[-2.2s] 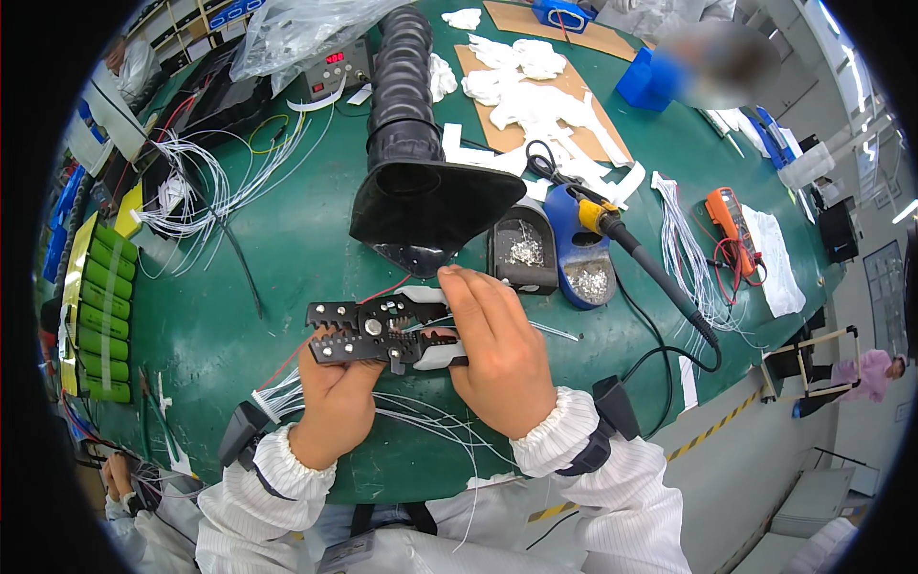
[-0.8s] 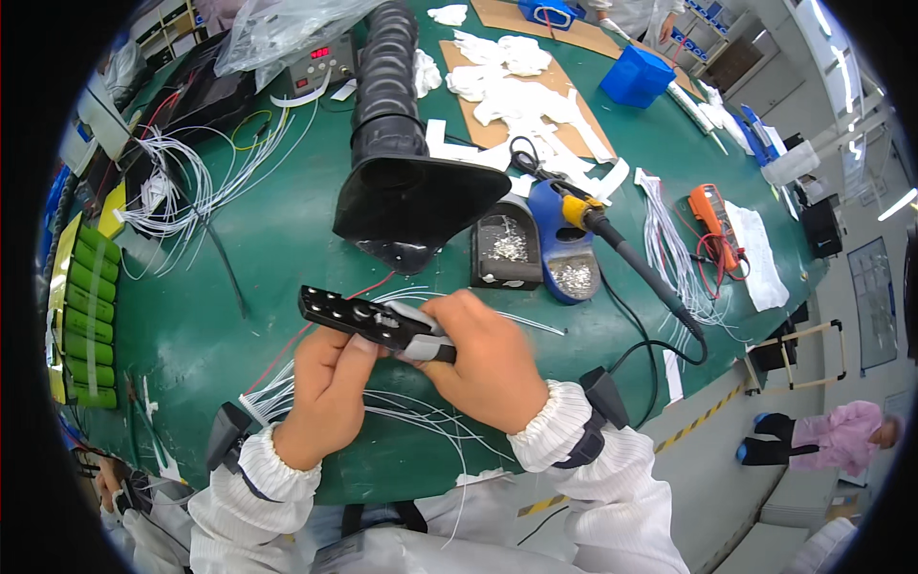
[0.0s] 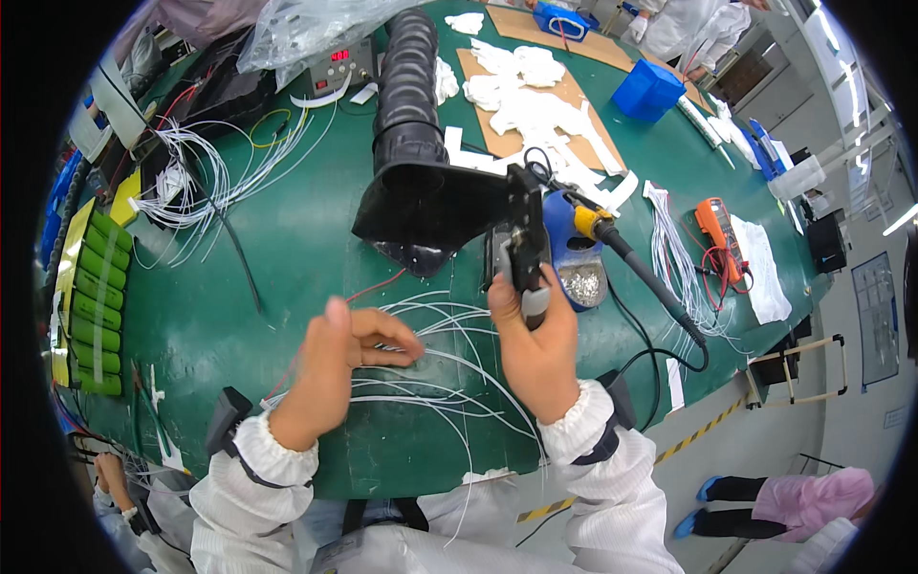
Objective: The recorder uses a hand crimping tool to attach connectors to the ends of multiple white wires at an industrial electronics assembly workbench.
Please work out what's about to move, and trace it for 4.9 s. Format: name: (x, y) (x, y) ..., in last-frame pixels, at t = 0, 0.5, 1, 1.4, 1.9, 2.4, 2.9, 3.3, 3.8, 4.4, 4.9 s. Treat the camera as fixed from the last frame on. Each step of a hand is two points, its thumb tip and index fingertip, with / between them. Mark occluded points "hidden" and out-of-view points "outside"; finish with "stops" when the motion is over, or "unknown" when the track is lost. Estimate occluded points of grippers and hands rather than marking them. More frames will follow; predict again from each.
black wire stripping/crimping pliers with grey handles: (528, 251) (483, 262) (450, 294) (463, 283) (410, 336) (401, 339) (403, 343) (399, 344) (387, 349) (512, 247) (476, 258)
white wire harness with one red wire: (394, 359) (392, 362) (387, 362) (380, 364) (376, 365) (383, 367) (382, 368) (380, 368) (395, 357) (405, 360) (342, 373)
left hand: (342, 293)/(398, 338) (398, 336)/(396, 326) (392, 320)/(391, 321) (389, 348)/(396, 341) (385, 356)/(385, 331) (385, 364)/(385, 339) (389, 367)/(385, 333) (392, 363)/(404, 350) (404, 379)/(386, 391) (378, 328)/(396, 364) (303, 378)/(299, 382)
right hand: (494, 283)/(501, 289) (464, 296)/(486, 296) (467, 332)/(475, 282) (468, 338)/(477, 271) (468, 354)/(450, 275) (464, 354)/(445, 280) (458, 358)/(446, 284) (445, 370)/(443, 322) (432, 385)/(430, 338) (486, 283)/(503, 288) (467, 293)/(488, 295)

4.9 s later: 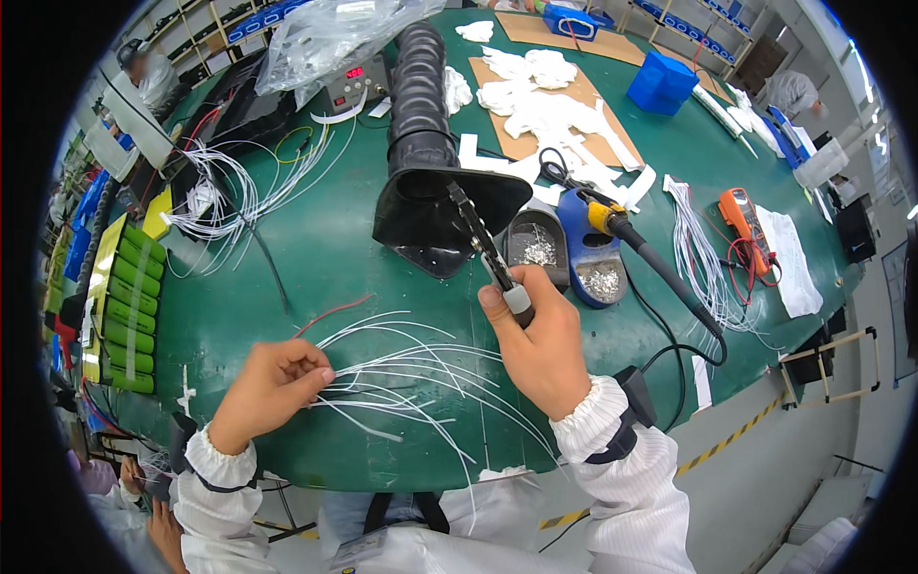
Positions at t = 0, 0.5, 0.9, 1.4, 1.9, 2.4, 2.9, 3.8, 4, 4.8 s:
black wire stripping/crimping pliers with grey handles: (491, 255) (496, 256) (488, 263) (450, 305) (421, 335) (414, 338) (415, 339) (413, 339) (413, 338) (441, 302)
white wire harness with one red wire: (366, 370) (374, 370) (356, 374) (368, 377) (368, 380) (369, 382) (369, 383) (368, 382) (368, 381) (386, 379)
left hand: (328, 374)/(324, 377) (395, 313)/(395, 307) (370, 281)/(361, 283) (406, 337)/(412, 332) (409, 358)/(410, 333) (398, 358)/(403, 334) (402, 358)/(405, 334) (402, 359)/(405, 336) (399, 360)/(408, 342) (394, 350)/(363, 383)
right hand: (481, 290)/(505, 292) (480, 290)/(501, 288) (479, 305)/(497, 291) (495, 331)/(479, 274) (481, 345)/(459, 274) (474, 347)/(454, 279) (473, 352)/(457, 282) (469, 353)/(457, 292) (464, 354)/(458, 308) (477, 341)/(481, 295)

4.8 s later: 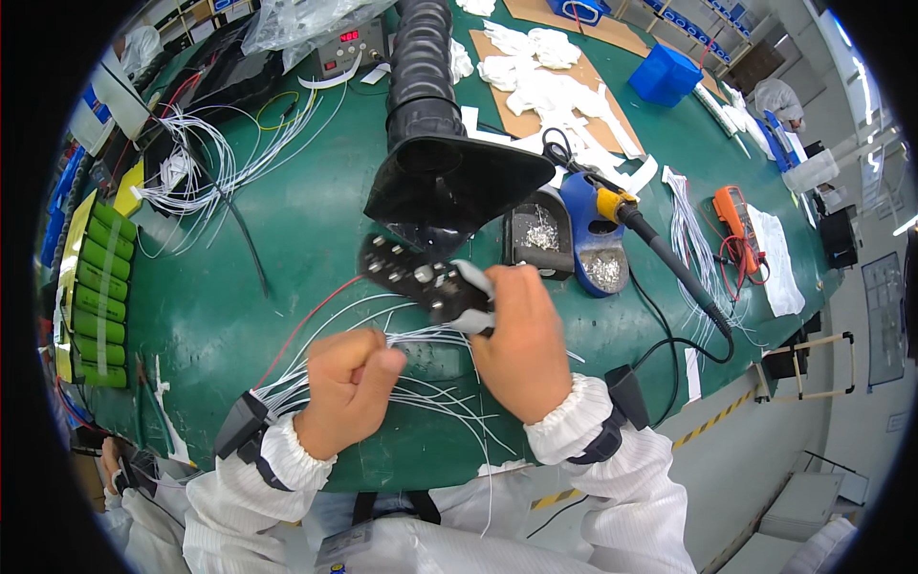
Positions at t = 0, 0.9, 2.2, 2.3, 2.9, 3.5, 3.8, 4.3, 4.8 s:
black wire stripping/crimping pliers with grey handles: (438, 284) (504, 219) (494, 254) (490, 256) (434, 302) (431, 304) stops
white wire harness with one red wire: (380, 370) (403, 361) (385, 360) (385, 360) (378, 365) (383, 367) stops
left hand: (390, 338)/(354, 374) (458, 312)/(463, 307) (420, 299)/(424, 279) (421, 299)/(425, 283) (413, 317)/(420, 291) (416, 322)/(419, 299) (419, 320)/(424, 297) (416, 326)/(421, 300) (420, 330)/(423, 307)
right hand: (474, 326)/(482, 278) (494, 260)/(515, 252) (488, 293)/(504, 261) (488, 291)/(503, 259) (493, 318)/(480, 247) unknown

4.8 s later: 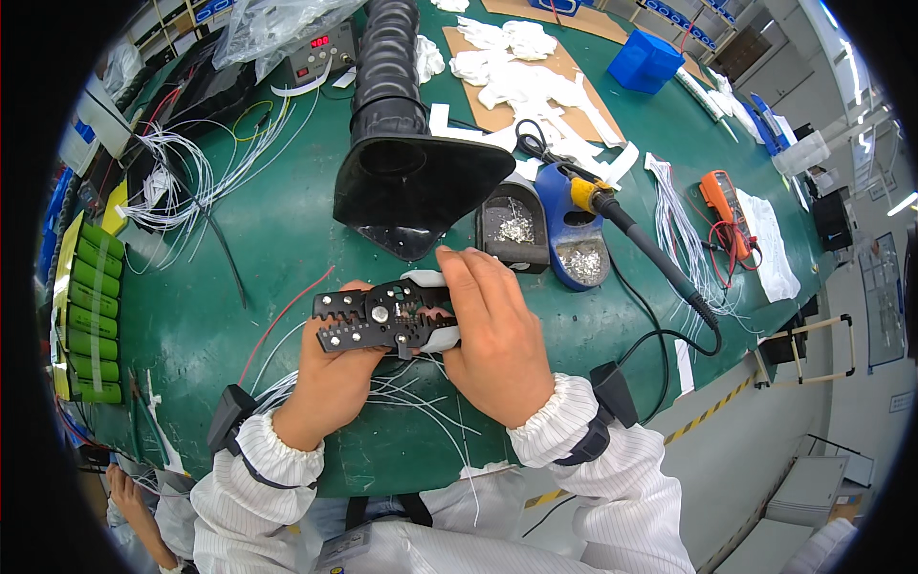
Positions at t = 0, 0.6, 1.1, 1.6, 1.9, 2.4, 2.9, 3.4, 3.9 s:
black wire stripping/crimping pliers with grey handles: (403, 314) (403, 316) (390, 307) (494, 219) (482, 223) (478, 231) (445, 292) (464, 278) (471, 285)
left hand: (394, 335)/(396, 311) (405, 349)/(408, 320) (418, 353)/(371, 373) (378, 299)/(395, 309) (383, 311)/(392, 306) (373, 302)/(379, 283) (367, 281)/(362, 277) (404, 340)/(419, 312) (397, 326)/(410, 314)
right hand: (462, 327)/(449, 251) (450, 339)/(448, 292) (435, 344)/(441, 302) (476, 259)/(498, 262) (466, 259)/(486, 264) (463, 272)/(487, 270) (411, 360)/(436, 340) (428, 332)/(437, 311) (466, 303)/(472, 264)

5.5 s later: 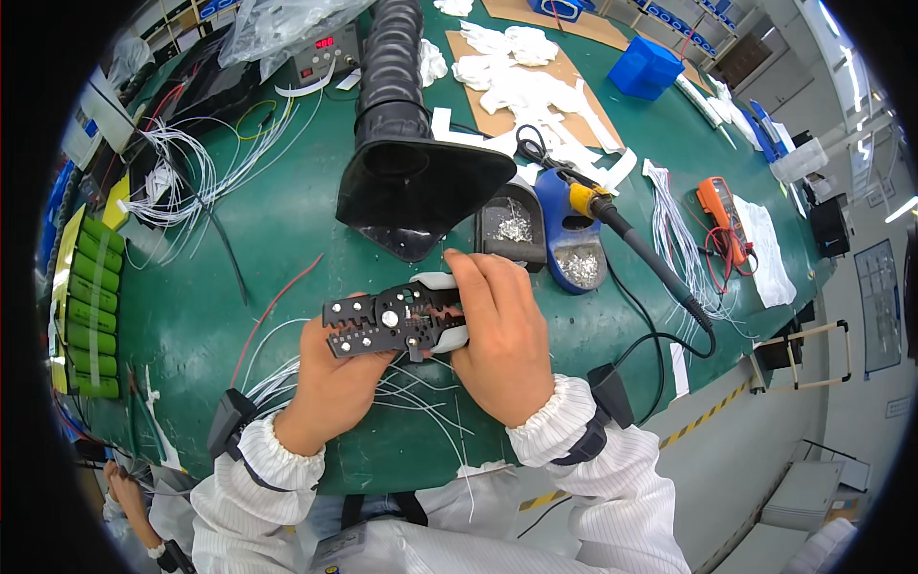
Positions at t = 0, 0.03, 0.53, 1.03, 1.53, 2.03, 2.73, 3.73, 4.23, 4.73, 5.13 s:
black wire stripping/crimping pliers with grey handles: (410, 319) (410, 318) (396, 326) (394, 302) (573, 235) (570, 209) (560, 233) (443, 325) stops
white wire harness with one red wire: (344, 373) (344, 373) (332, 374) (331, 371) (366, 362) (373, 364) (350, 362) (340, 366) stops
left hand: (398, 340)/(408, 322) (399, 339)/(409, 321) (426, 363)/(422, 337) (428, 342)/(379, 368) (380, 299)/(344, 321) (433, 344)/(443, 326) (431, 316)/(429, 309) (426, 342)/(433, 314) stops
right hand: (466, 319)/(455, 257) (467, 319)/(456, 257) (434, 351)/(442, 306) (437, 334)/(447, 299) (562, 261)/(526, 242) (558, 260)/(520, 237) (558, 249)/(509, 261) (498, 310)/(496, 248) (497, 310)/(495, 249) (496, 309)/(493, 250) (499, 315)/(493, 256)

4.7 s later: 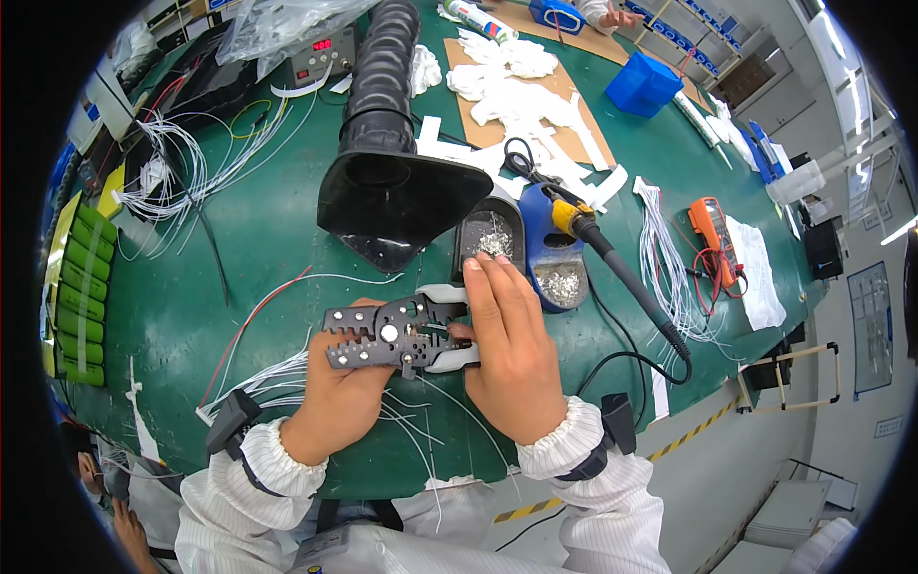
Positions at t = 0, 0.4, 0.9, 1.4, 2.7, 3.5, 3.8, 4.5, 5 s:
black wire stripping/crimping pliers with grey handles: (415, 333) (414, 333) (418, 331) (403, 346) (544, 228) (557, 240) (540, 237) (490, 280) (428, 327)
left hand: (398, 358)/(408, 329) (400, 358)/(409, 327) (406, 355)/(414, 324) (439, 386)/(429, 362) (428, 453)/(442, 440) (481, 549)/(464, 547) (423, 370)/(439, 361) (420, 325)/(426, 324) (416, 348)/(418, 314)
right hand: (473, 324)/(471, 266) (476, 330)/(471, 271) (484, 342)/(474, 283) (451, 374)/(451, 330) (513, 262)/(501, 283) (530, 257)/(505, 278) (511, 263)/(492, 279) (507, 326)/(509, 262) (488, 326)/(489, 262)

